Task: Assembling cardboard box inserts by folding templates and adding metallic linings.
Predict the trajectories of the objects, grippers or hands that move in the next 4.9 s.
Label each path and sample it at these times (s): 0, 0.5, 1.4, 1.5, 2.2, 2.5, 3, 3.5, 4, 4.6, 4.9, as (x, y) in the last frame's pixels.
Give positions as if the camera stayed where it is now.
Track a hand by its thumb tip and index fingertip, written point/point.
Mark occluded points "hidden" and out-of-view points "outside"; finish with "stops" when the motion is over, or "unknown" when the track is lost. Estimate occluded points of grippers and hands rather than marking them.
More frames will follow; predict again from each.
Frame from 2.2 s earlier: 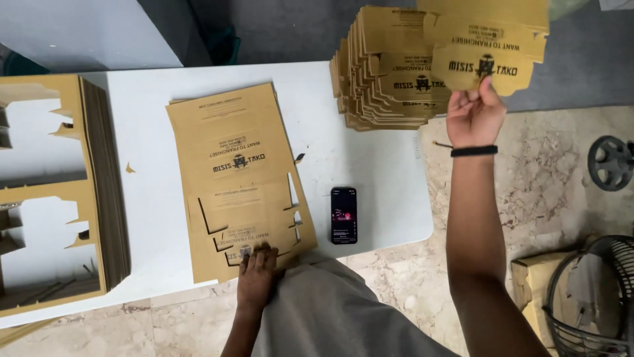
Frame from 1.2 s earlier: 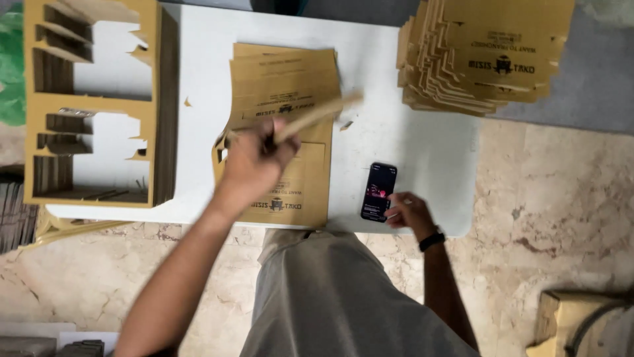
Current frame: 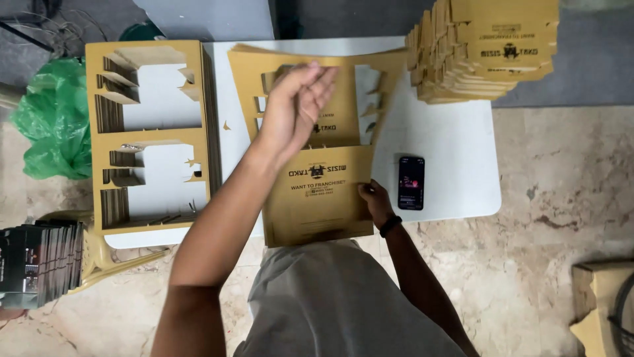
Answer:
die-cut cardboard sheet frames: (318, 147) (314, 155) (313, 154) (314, 155) (314, 157) (316, 156) (315, 154) (314, 150) (313, 153) (311, 154) (311, 158)
left hand: (316, 70)/(315, 73) (262, 173)/(260, 165) (271, 201)/(264, 190) (277, 206)/(265, 187) (275, 198)/(262, 184) (279, 164)/(270, 173) (278, 172)/(273, 180) (280, 181)/(274, 185) (271, 191)/(267, 192) (269, 203)/(262, 204) (269, 212)/(261, 213)
right hand: (359, 187)/(358, 184) (345, 189)/(353, 189) (351, 233)/(364, 222) (348, 236)/(361, 225) (352, 241)/(356, 219) (309, 190)/(307, 194) (285, 178)/(289, 185) (287, 181)/(293, 193) (275, 184)/(287, 195) (282, 186)/(287, 196) (286, 205)/(294, 204)

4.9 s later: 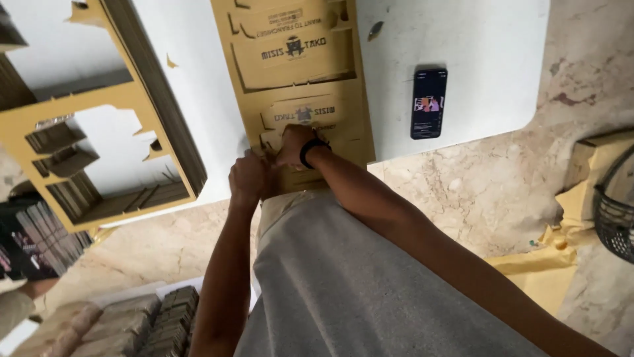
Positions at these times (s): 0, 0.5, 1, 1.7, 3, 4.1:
die-cut cardboard sheet frames: (300, 90) (299, 90) (306, 90) (305, 89) (308, 92) (311, 83)
left hand: (261, 162)/(252, 163) (269, 160)/(257, 153) (273, 143)/(259, 140) (273, 134)/(257, 111) (265, 184)/(276, 184) (349, 164)/(344, 124)
right hand: (280, 163)/(289, 162) (275, 163)/(294, 164) (286, 166)/(301, 171) (271, 123)/(276, 136) (306, 181)/(322, 182) (366, 165)/(359, 176)

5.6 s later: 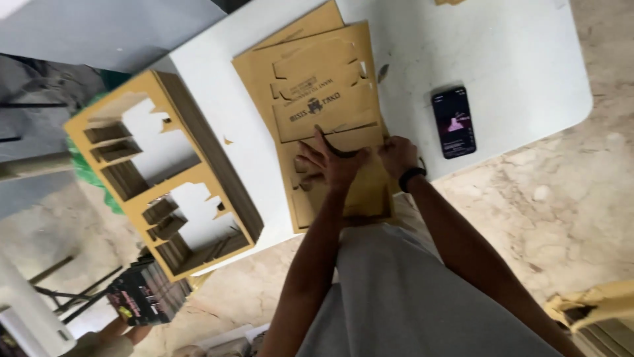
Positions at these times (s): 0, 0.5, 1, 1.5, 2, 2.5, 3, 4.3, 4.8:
left hand: (371, 150)/(315, 130) (371, 149)/(312, 131) (369, 152)/(310, 133) (373, 158)/(320, 136) (371, 160)/(321, 137) (353, 156)/(319, 136) (372, 171)/(327, 133) (355, 150)/(312, 138) (356, 152)/(312, 140)
right hand: (383, 146)/(385, 144) (371, 142)/(379, 142) (388, 167)/(390, 161) (385, 168)/(386, 166) (370, 172)/(391, 177) (362, 181)/(377, 174) (375, 168)/(385, 168) (364, 153)/(376, 150) (368, 145)/(366, 154)

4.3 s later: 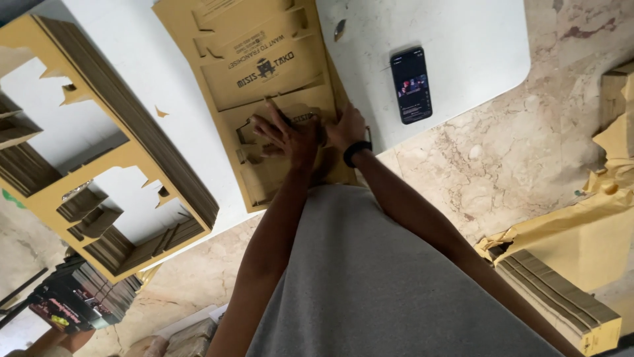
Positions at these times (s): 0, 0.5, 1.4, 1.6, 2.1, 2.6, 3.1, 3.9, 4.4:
die-cut cardboard sheet frames: (274, 97) (276, 97) (271, 95) (275, 96) (283, 84) (218, 180) outside outside (68, 175)
left hand: (315, 115)/(266, 103) (316, 118)/(267, 105) (247, 120)/(225, 104) (241, 125)/(222, 102) (208, 126)/(201, 84) (161, 224)/(115, 198) outside outside (75, 195)/(56, 180)
right hand: (325, 118)/(337, 114) (329, 109)/(327, 119) (326, 93)/(317, 108) (335, 89)/(327, 101) (353, 85)/(345, 78) (298, 136)/(301, 97) (104, 207)/(57, 178) (40, 217)/outside (152, 160)/(137, 131)

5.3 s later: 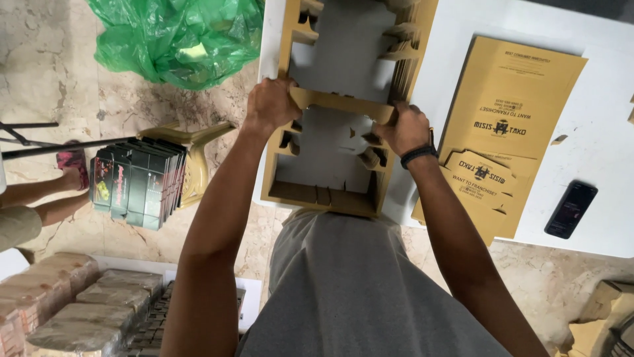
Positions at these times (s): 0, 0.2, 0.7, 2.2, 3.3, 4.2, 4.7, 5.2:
die-cut cardboard sheet frames: (342, 103) (342, 102) (343, 100) (327, 104) stops
second bunch of printed cardboard box cutouts: (470, 196) (470, 196) (470, 196) (462, 193) (583, 239) outside outside hidden
printed cardboard sheets with silver backing: (498, 144) (498, 144) (498, 144) (498, 144) (498, 144) (458, 138) (468, 138) (472, 141)
left hand: (291, 111)/(296, 89) (289, 113)/(292, 86) (299, 119)/(297, 81) (417, 223)/(420, 204) (598, 259)/(600, 246) (430, 218)/(412, 198) (429, 209)/(413, 206) (424, 208)/(412, 201)
right hand: (376, 127)/(395, 108) (378, 127)/(393, 111) (381, 125)/(391, 111) (483, 230)/(500, 224) (596, 246)/(630, 217) outside outside (532, 227)/(528, 226)

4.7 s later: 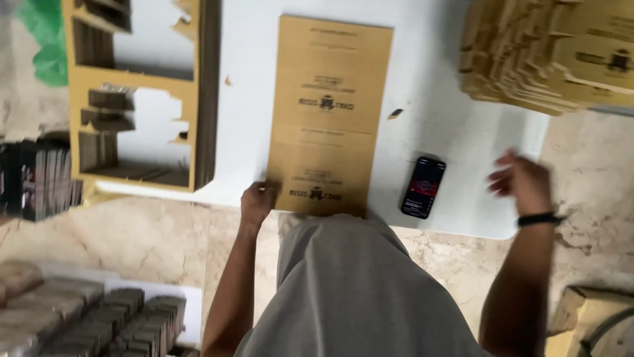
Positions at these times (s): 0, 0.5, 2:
printed cardboard sheets with silver backing: (325, 119) (329, 122) (310, 136)
left hand: (272, 187)/(267, 187) (270, 187)/(266, 183) (276, 123)/(273, 131)
right hand: (510, 150)/(497, 164) (373, 202)/(376, 202) (364, 124)/(373, 130)

